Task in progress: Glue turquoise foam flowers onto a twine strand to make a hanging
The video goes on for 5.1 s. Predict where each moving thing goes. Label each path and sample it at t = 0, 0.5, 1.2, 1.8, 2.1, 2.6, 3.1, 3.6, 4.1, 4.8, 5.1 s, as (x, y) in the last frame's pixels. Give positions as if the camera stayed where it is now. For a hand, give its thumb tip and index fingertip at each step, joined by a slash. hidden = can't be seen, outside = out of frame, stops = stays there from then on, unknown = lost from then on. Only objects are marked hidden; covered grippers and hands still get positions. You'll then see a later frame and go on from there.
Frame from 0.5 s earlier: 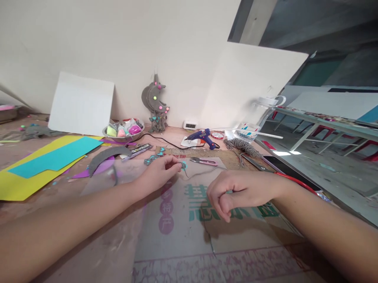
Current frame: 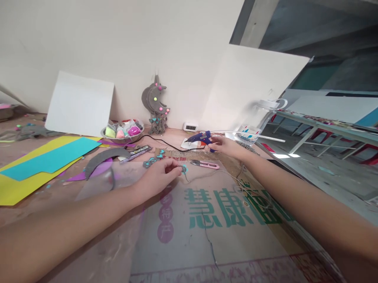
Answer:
blue hot glue gun: (202, 138) (205, 135) (218, 171) stops
right hand: (208, 146)/(208, 141) (201, 143)/(200, 143) (211, 178)/(211, 184) (209, 180)/(214, 183) (209, 180)/(213, 179) (207, 179)/(207, 172) (208, 179)/(207, 172) (208, 180)/(207, 173) (208, 178)/(207, 172) (209, 178)/(211, 175) (209, 178)/(212, 177)

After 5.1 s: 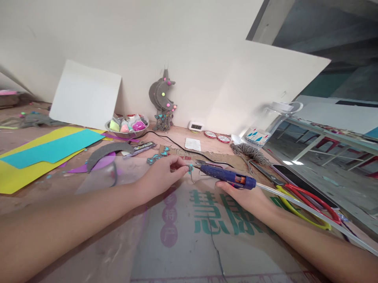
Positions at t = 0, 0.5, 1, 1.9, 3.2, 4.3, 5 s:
blue hot glue gun: (227, 175) (227, 176) (226, 180) (224, 184) (207, 137) stops
right hand: (217, 180)/(219, 179) (217, 181)/(219, 180) (215, 184)/(215, 178) (215, 189)/(222, 186) (206, 143)/(211, 144) unknown

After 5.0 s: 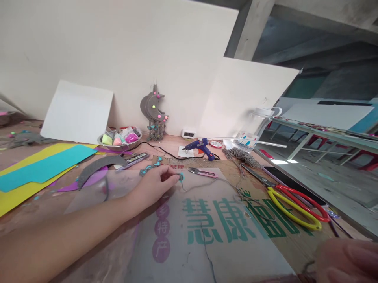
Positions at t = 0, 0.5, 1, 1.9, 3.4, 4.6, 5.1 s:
left hand: (181, 177)/(176, 182) (179, 174)/(176, 179) (178, 175)/(175, 180) (182, 179)/(182, 177) (179, 178)/(179, 186) (180, 179)/(183, 182) (180, 177)/(180, 185)

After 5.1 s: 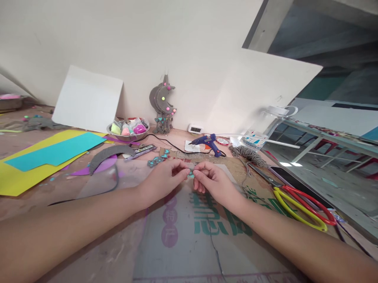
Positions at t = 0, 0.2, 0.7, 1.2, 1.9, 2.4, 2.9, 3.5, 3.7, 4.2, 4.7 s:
right hand: (193, 171)/(195, 173) (198, 165)/(196, 174) (215, 154)/(218, 162) (219, 148)/(217, 151) (221, 146)/(221, 148) (202, 169)/(197, 173) (201, 166)/(199, 177) (195, 175)/(195, 180) (195, 176)/(194, 179) (200, 171)/(197, 171) (225, 148)/(225, 144)

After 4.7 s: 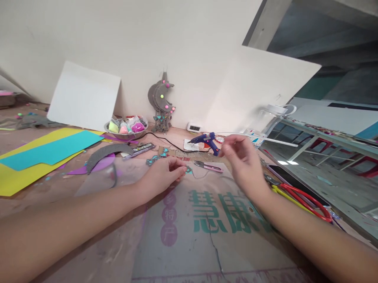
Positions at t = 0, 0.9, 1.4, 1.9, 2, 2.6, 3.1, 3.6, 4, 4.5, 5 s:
turquoise foam flower on twine: (188, 170) (188, 168) (189, 169) (193, 170) (192, 172) (189, 168) (180, 156) (180, 156) (187, 166) (192, 173) (193, 174)
left hand: (189, 169)/(184, 173) (190, 167)/(185, 172) (188, 167)/(185, 171) (194, 167)/(191, 169) (194, 167)/(191, 170) (191, 165)/(186, 169) (181, 152)/(177, 157) (180, 154)/(178, 159) (188, 163)/(185, 166) (191, 171)/(189, 174) (194, 171)/(189, 176)
right hand: (225, 147)/(225, 142) (204, 164)/(202, 172) (199, 170)/(195, 177) (192, 177)/(194, 184) (196, 169)/(197, 175) (204, 167)/(204, 171) (214, 187)/(211, 191) (210, 193)/(209, 201) (203, 189)/(210, 200) (199, 172)/(191, 166) (206, 166)/(205, 172)

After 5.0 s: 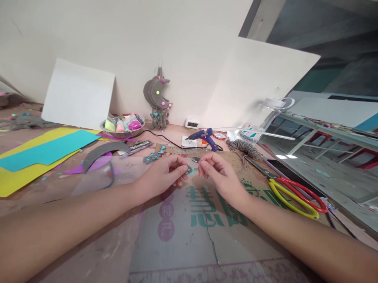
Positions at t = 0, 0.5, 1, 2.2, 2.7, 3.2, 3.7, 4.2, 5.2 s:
left hand: (190, 166)/(186, 172) (188, 168)/(185, 171) (188, 163)/(184, 167) (188, 167)/(189, 167) (181, 156)/(178, 170) (187, 166)/(184, 171) (185, 165)/(181, 170) (185, 166)/(181, 171) (187, 165)/(185, 169)
right hand: (203, 161)/(202, 168) (199, 164)/(202, 166) (198, 165)/(200, 169) (194, 169)/(192, 171) (195, 167)/(194, 170) (191, 174)/(188, 158) (196, 167)/(194, 167) (195, 169)/(191, 169) (191, 172)/(193, 176)

